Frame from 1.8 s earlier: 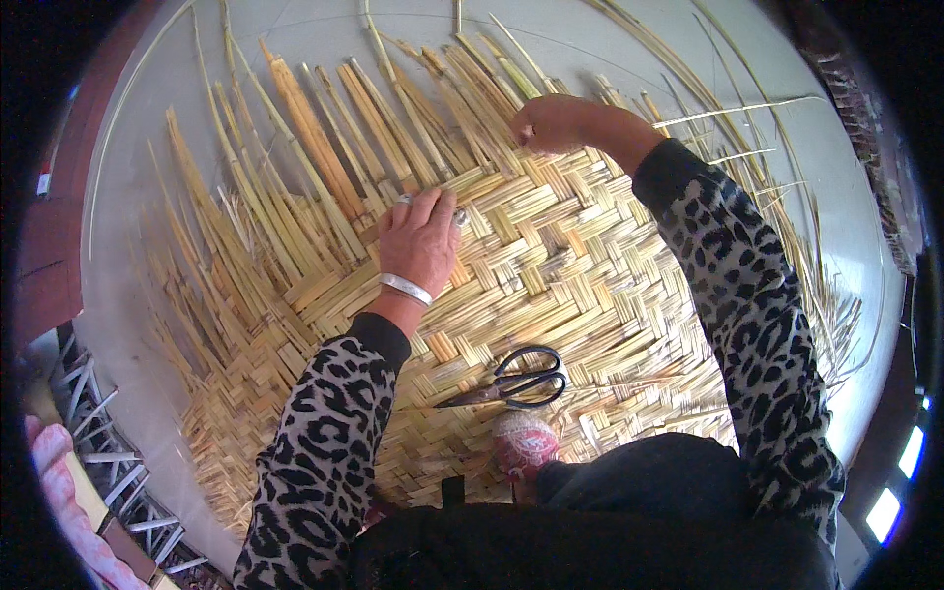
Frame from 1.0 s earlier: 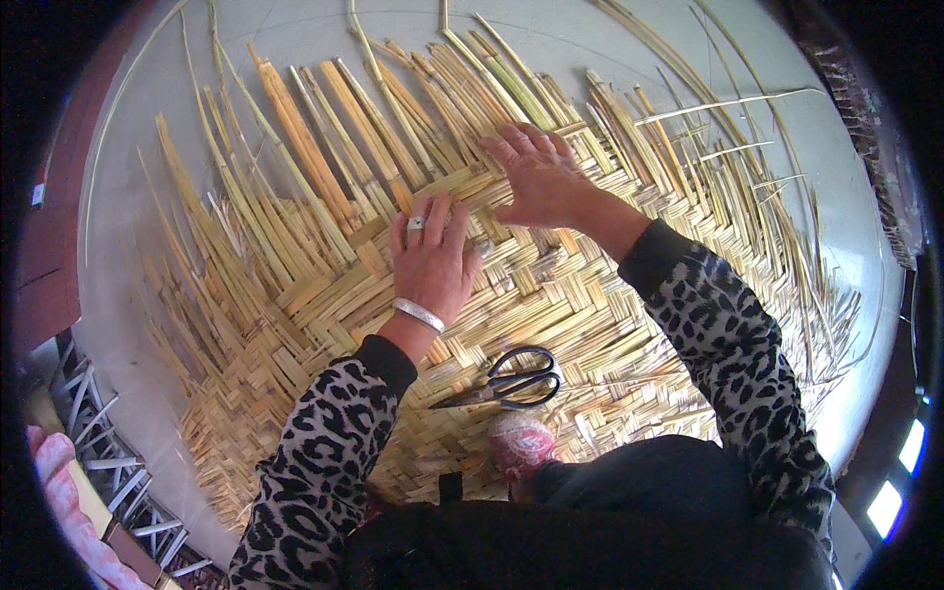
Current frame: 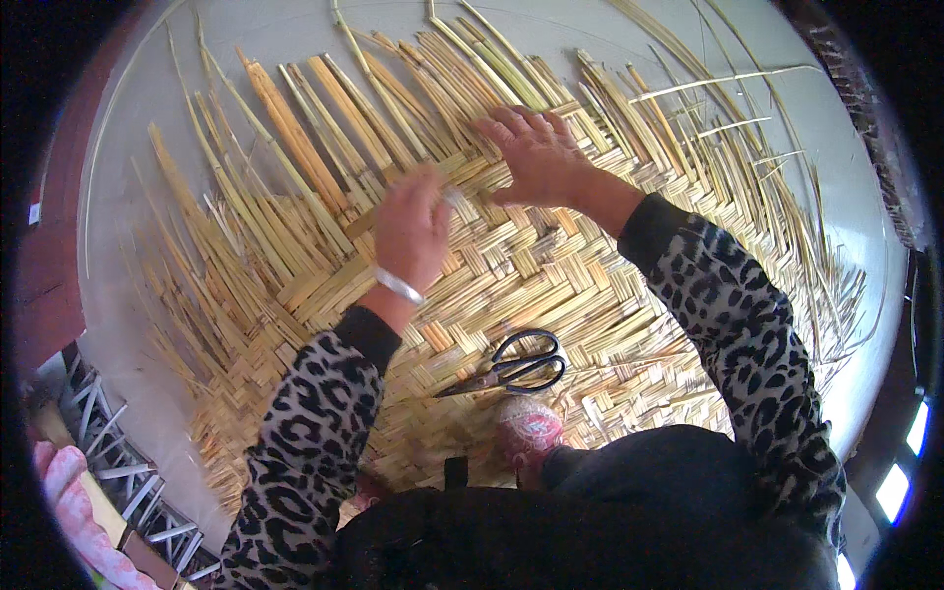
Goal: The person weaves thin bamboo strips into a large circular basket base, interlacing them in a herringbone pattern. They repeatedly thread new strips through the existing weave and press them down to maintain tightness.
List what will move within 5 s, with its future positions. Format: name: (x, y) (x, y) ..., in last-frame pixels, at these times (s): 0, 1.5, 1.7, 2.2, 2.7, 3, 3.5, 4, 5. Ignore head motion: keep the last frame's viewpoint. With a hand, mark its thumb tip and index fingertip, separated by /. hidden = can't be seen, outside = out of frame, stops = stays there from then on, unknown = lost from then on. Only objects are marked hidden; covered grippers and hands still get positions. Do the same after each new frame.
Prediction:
left hand: (451, 201)/(440, 172) (441, 152)/(412, 140) (436, 153)/(404, 145) (438, 146)/(423, 154) (431, 143)/(418, 154) (429, 147)/(421, 150) (439, 146)/(423, 153) (440, 138)/(427, 148) (440, 147)/(433, 152)
right hand: (493, 195)/(479, 117) (468, 115)/(471, 75) (443, 101)/(451, 69) (434, 92)/(441, 93) (439, 87)/(439, 94) (444, 87)/(445, 92) (447, 86)/(447, 86) (443, 87)/(440, 88) (447, 93)/(451, 82)

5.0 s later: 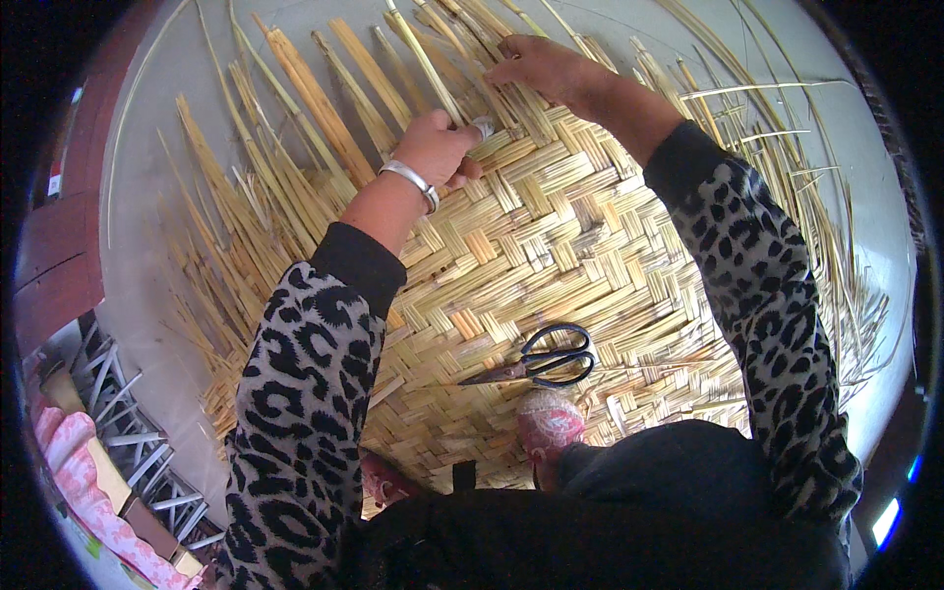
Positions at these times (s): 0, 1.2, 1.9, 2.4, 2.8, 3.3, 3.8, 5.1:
narrow yellow-green bamboo strip: (428, 68) (443, 74) (438, 78) (436, 80) (434, 77) (437, 79) (457, 78) (427, 60)
left hand: (481, 130)/(473, 135) (488, 131)/(480, 137) (482, 136)/(475, 141) (486, 134)/(476, 141) (483, 136)/(473, 144) (485, 136)/(481, 141) (478, 133)/(467, 136) (457, 106)/(451, 99)
right hand: (491, 76)/(494, 65) (505, 173)/(511, 89) (513, 172)/(512, 92) (512, 174)/(515, 93) (510, 174)/(509, 91) (511, 172)/(506, 89) (514, 173)/(511, 93) (587, 104)/(602, 67)

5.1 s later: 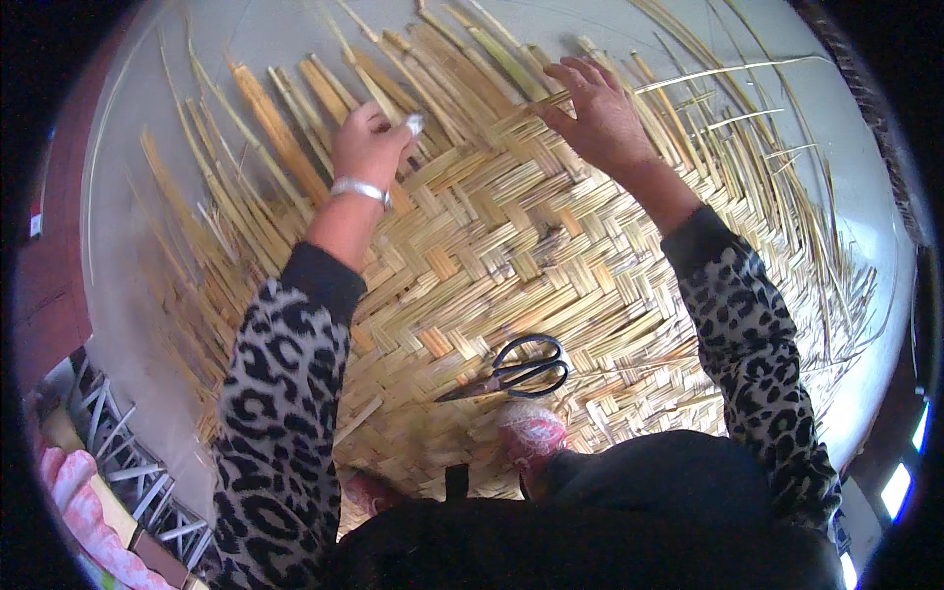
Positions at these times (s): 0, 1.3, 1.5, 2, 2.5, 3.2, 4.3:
long pale bamboo strip: (730, 68) (730, 68) (730, 68) (730, 68) (730, 68) (744, 65) (286, 312)
left hand: (409, 122)/(403, 116) (514, 104)/(502, 101) (501, 94)/(493, 106) (501, 113)/(498, 109) (511, 163)/(499, 131) (458, 318)/(461, 288) (351, 328)/(369, 321)
right hand: (542, 106)/(555, 65) (507, 9)/(496, 57) (510, 4)/(488, 51) (514, 61)/(502, 47) (515, 80)/(508, 41) (654, 69)/(662, 91) (460, 326)/(463, 315)

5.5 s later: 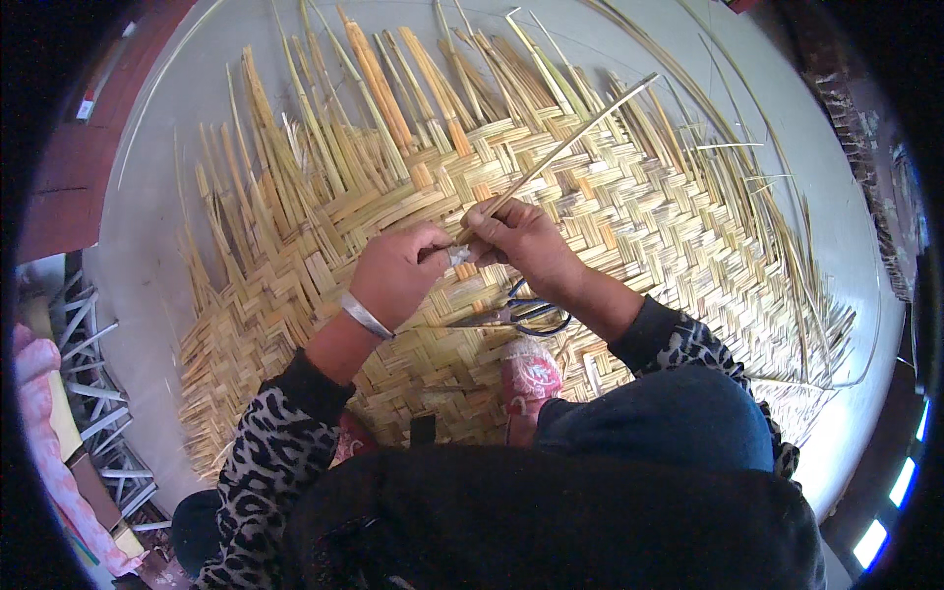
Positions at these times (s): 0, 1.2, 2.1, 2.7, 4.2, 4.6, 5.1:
long pale bamboo strip: (479, 221) (478, 236) (464, 222) (466, 210) (490, 198) (437, 198) (439, 230)
left hand: (449, 257)/(445, 246) (456, 244)/(460, 245) (451, 243)/(451, 241) (448, 221)/(455, 220) (462, 254)/(445, 264) (395, 250)/(383, 254) (443, 257)/(429, 253)
right hand: (475, 215)/(466, 224) (480, 208)/(484, 219) (465, 215)/(470, 221) (478, 195)/(476, 201) (513, 154)/(511, 161) (594, 112)/(599, 103) (460, 245)/(465, 246)

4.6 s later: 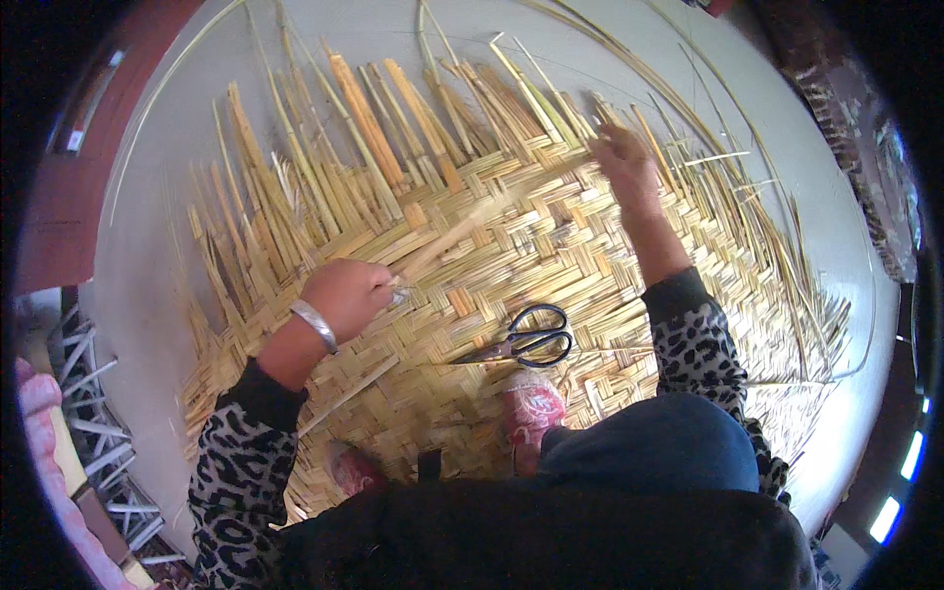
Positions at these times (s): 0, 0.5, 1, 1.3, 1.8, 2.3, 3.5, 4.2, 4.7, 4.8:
long pale bamboo strip: (435, 248) (446, 282) (274, 253) (256, 253) (304, 281) (315, 272) (292, 282) (385, 334) (351, 278) (356, 276)
flat tapered bamboo strip: (336, 403) (336, 403) (336, 403) (336, 403) (336, 403) (336, 403) (336, 403) (380, 349) (350, 296) (356, 298)
left hand: (394, 294)/(382, 297) (443, 301)/(429, 298) (427, 277)/(430, 272) (348, 258)/(350, 256) (218, 284)/(222, 288) (186, 375)/(176, 368) (411, 322)/(404, 311) (356, 354)/(348, 354) (280, 328)/(278, 332) (298, 326)/(299, 335)
right hand: (583, 142)/(588, 131) (459, 288)/(463, 287) (451, 295)/(457, 313) (479, 292)/(493, 305) (542, 264)/(547, 267) (558, 227)/(558, 230) (471, 312)/(467, 304) (496, 295)/(490, 286) (466, 251)/(469, 241) (466, 247)/(467, 236)

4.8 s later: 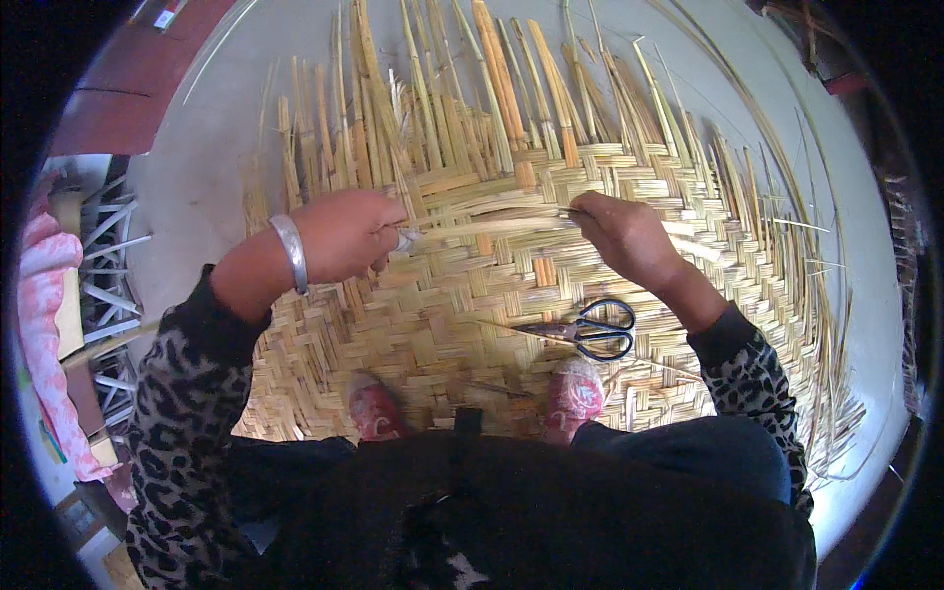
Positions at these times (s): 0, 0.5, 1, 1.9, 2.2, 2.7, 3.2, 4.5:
long pale bamboo strip: (465, 209) (377, 129) (394, 118) (377, 151) (388, 160) (392, 174) (443, 95) (545, 137)
flat tapered bamboo strip: (457, 232) (387, 141) (401, 141) (385, 155) (400, 182) (397, 198) (451, 109) (532, 155)
left hand: (388, 239)/(384, 249) (362, 181)/(364, 187) (392, 146)/(397, 144) (378, 137)/(386, 139) (390, 130)/(398, 132) (400, 124)/(415, 121) (404, 133)/(407, 144) (378, 175)/(375, 182)
right hand: (577, 221)/(580, 211) (569, 164)/(554, 123) (450, 107)/(458, 114) (423, 87)/(428, 90) (415, 80)/(412, 86) (395, 39)/(385, 55) (478, 52)/(473, 50) (524, 143)/(521, 132)

